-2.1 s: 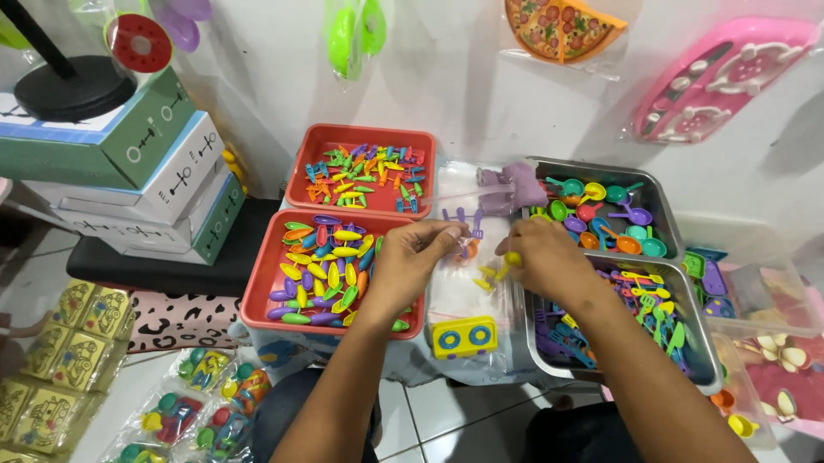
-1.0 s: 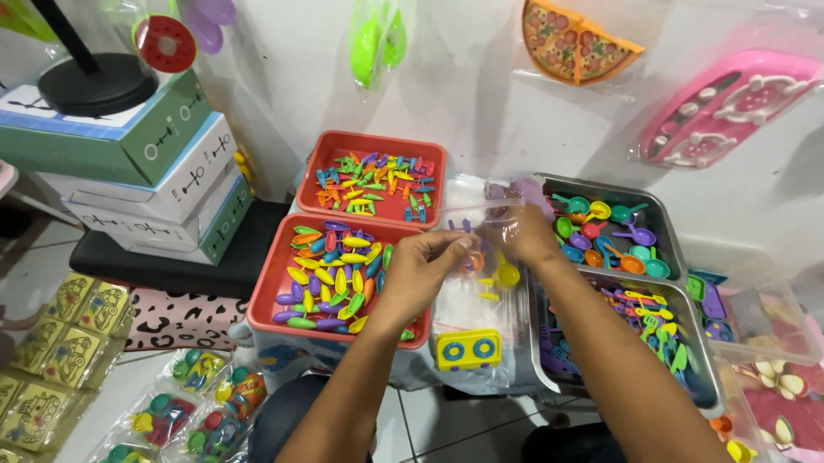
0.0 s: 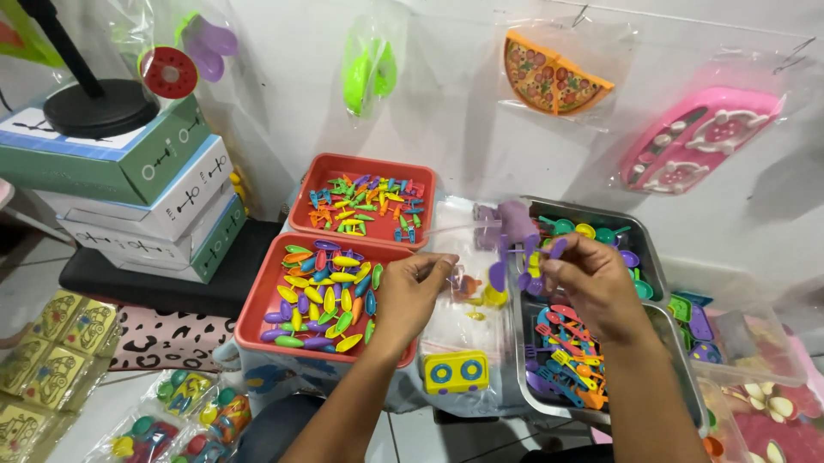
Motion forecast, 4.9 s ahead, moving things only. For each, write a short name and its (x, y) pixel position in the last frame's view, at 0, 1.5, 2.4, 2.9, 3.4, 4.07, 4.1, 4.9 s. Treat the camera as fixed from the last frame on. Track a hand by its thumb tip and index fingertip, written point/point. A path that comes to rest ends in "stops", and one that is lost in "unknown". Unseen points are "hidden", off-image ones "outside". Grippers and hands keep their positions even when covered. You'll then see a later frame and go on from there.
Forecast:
clear plastic bag: (456, 328) (471, 337) stops
purple toy utensil set: (518, 268) (536, 264) (521, 267) (510, 272) (520, 280) (532, 277) (531, 277) (545, 281)
left hand: (451, 264)/(458, 260) (491, 297)/(499, 293) (492, 308)/(502, 295) (487, 299)/(495, 295) (494, 307)/(503, 298) (493, 314)/(506, 294) stops
right hand: (549, 264)/(551, 256) (566, 269)/(575, 255) (535, 263)/(552, 245) (528, 280)/(535, 248) (531, 276)/(530, 264) (541, 278)/(546, 266) (540, 278)/(544, 266) (555, 284)/(566, 275)

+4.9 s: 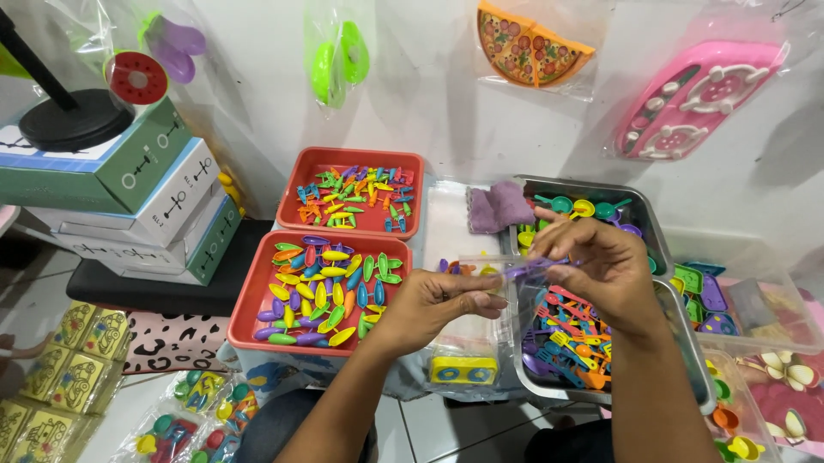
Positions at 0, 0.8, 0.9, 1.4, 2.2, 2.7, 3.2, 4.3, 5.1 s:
clear plastic bag: (467, 329) (468, 334) (468, 334) (467, 335) (468, 335) (465, 329) (467, 312) (495, 267) (508, 253)
yellow toy stove with blue burners: (463, 370) (464, 371) (464, 371) (463, 371) (463, 372) (462, 373) (466, 355) (483, 330) (481, 328)
purple toy utensil set: (528, 270) (515, 262) (510, 266) (510, 258) (506, 265) (488, 289) (475, 266) (497, 262) (487, 279)
left hand: (482, 300)/(496, 277) (485, 304)/(499, 282) (485, 304)/(497, 284) (487, 306)/(499, 282) (485, 302)/(499, 285) (479, 291)/(489, 280) (479, 291)/(480, 245) (488, 316)/(502, 303) (484, 313)/(494, 299)
right hand: (545, 270)/(555, 261) (532, 252)/(540, 237) (523, 254)/(527, 224) (518, 246)/(524, 224) (512, 252)/(515, 230) (490, 278)/(488, 260) (500, 268)/(500, 255) (545, 242)/(544, 218) (530, 262)/(529, 255)

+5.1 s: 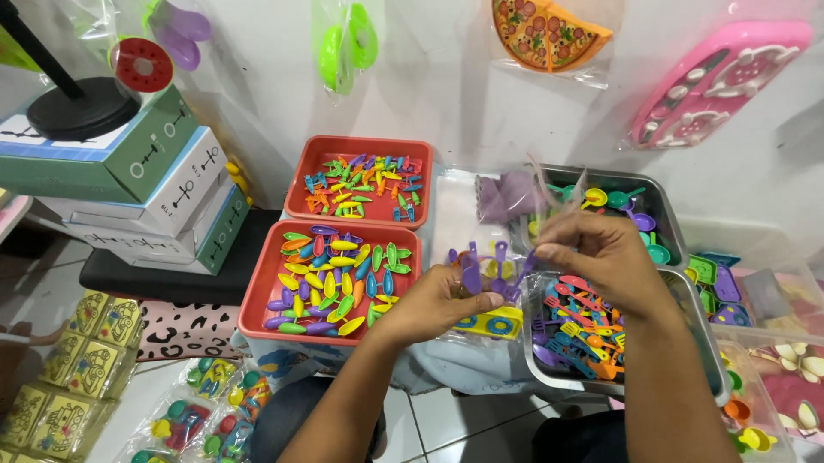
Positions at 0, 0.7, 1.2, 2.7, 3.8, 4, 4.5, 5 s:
clear plastic bag: (518, 244) (536, 229) (525, 235) (539, 226) (563, 224) (564, 222) (560, 221) (564, 216)
yellow toy stove with blue burners: (489, 322) (489, 322) (490, 317) (489, 301) (498, 308) stops
purple toy utensil set: (496, 271) (498, 271) (502, 264) (490, 254) (501, 261) (500, 261) (498, 259) (499, 267)
right hand: (541, 254)/(540, 246) (542, 243)/(538, 227) (508, 267)/(508, 252) (529, 262)/(526, 244) (532, 249)/(532, 235) (528, 255)/(533, 238) (515, 258)/(520, 236) (557, 231)/(550, 218)

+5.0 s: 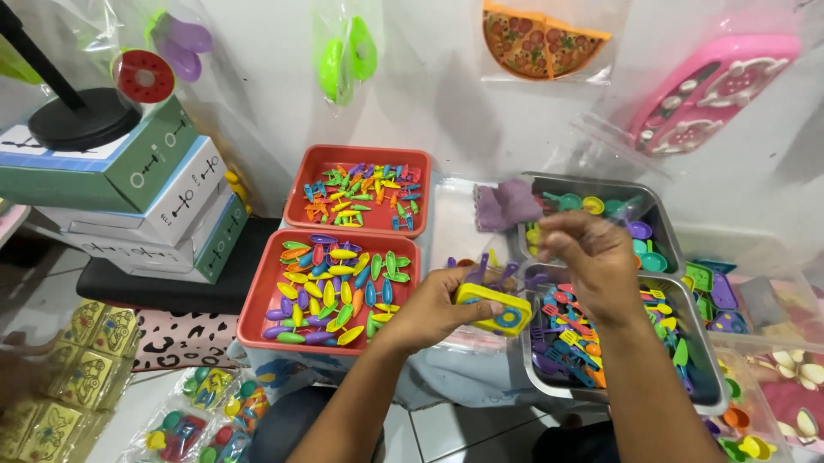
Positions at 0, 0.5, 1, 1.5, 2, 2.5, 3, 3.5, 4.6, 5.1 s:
clear plastic bag: (556, 221) (546, 230) (552, 218) (562, 214) (553, 192) (524, 204) (511, 226) (500, 225) (446, 293) (450, 290)
yellow toy stove with blue burners: (494, 310) (495, 310) (491, 306) (497, 303) (492, 283) (487, 281) (488, 279) (485, 273) (453, 354) (455, 351)
purple toy utensil set: (493, 273) (487, 273) (489, 270) (499, 267) (493, 256) (480, 253) (481, 251) (477, 246) (447, 331) (447, 327)
left hand: (498, 314)/(502, 286) (497, 312)/(501, 281) (492, 305)/(498, 276) (498, 314)/(504, 280) (492, 307)/(495, 272) (491, 301)/(491, 264) (489, 303)/(491, 261) (488, 299)/(488, 265) (443, 235)/(448, 206) (439, 230)/(442, 211)
right hand: (549, 237)/(543, 223) (512, 277)/(517, 264) (532, 248)/(532, 241) (523, 253)/(523, 244) (522, 247)/(518, 223) (524, 246)/(524, 245) (531, 246)/(535, 230) (528, 257)/(530, 242) (490, 290)/(478, 254) (506, 286)/(504, 275)

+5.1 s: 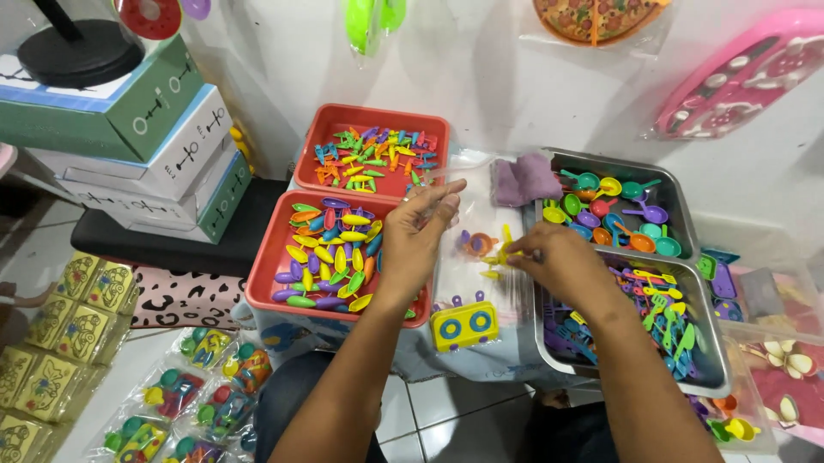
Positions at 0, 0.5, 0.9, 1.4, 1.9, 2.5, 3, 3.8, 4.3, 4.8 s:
clear plastic bag: (463, 264) (464, 271) (461, 282) (476, 304) (476, 307) (478, 308) (478, 301) (500, 272) (525, 239) (530, 226)
yellow toy stove with blue burners: (465, 325) (466, 329) (462, 335) (470, 344) (470, 347) (473, 348) (475, 344) (491, 326) (503, 284) (512, 294)
purple toy utensil set: (458, 301) (462, 305) (459, 312) (478, 327) (478, 329) (481, 330) (476, 324) (491, 306) hidden hidden
small yellow twin toy vegetable piece: (493, 266) (490, 268) (529, 233) (550, 230) (530, 237) (519, 245) (508, 236) (520, 244) stops
left hand: (458, 200)/(462, 181) (471, 210)/(468, 195) (474, 216)/(473, 202) (518, 263)/(517, 242) (524, 274)/(523, 258) (528, 276)/(528, 264) (515, 253)/(513, 237) (517, 282)/(528, 266) (501, 270)/(510, 267) (512, 279)/(527, 265)
right hand: (514, 265)/(513, 254) (499, 270)/(501, 262) (534, 245)/(536, 226) (556, 239)/(567, 207) (542, 258)/(540, 237) (527, 263)/(525, 226) (523, 245)/(526, 228) (546, 229)/(546, 219) (547, 236)/(544, 207) (537, 243)/(533, 212)

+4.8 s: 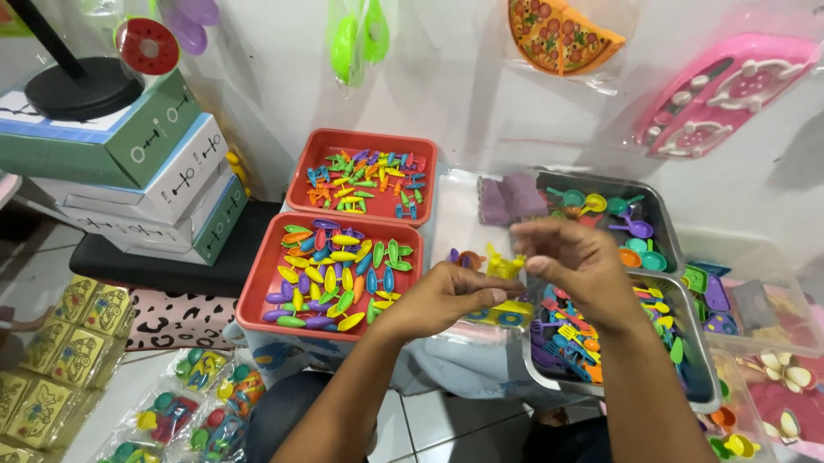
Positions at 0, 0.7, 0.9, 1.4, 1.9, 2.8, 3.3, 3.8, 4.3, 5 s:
clear plastic bag: (515, 247) (540, 213) (541, 206) (543, 213) (545, 211) (518, 224) (486, 235) (522, 227) (490, 235) (461, 267)
yellow toy stove with blue burners: (500, 314) (495, 295) (495, 297) (499, 298) (506, 302) (504, 286) (504, 291) (498, 277) (497, 268) (464, 324)
small yellow twin toy vegetable piece: (505, 268) (500, 259) (499, 250) (498, 255) (501, 260) (495, 256) (491, 258) hidden hidden hidden
left hand: (499, 299)/(514, 285) (498, 315)/(502, 288) (493, 305)/(501, 281) (494, 308)/(505, 282) (497, 308)/(506, 284) (499, 303)/(504, 281) (498, 296)/(504, 282) (493, 286)/(498, 270) (488, 277)/(498, 255) (462, 231)/(466, 202)
right hand: (521, 264)/(517, 233) (517, 251)/(512, 242) (524, 244)/(516, 230) (512, 262)/(509, 252) (521, 265)/(521, 249) (525, 259)/(524, 215) (508, 278)/(501, 235) (546, 228)/(546, 214) (508, 255)/(505, 233) (481, 305)/(470, 270)

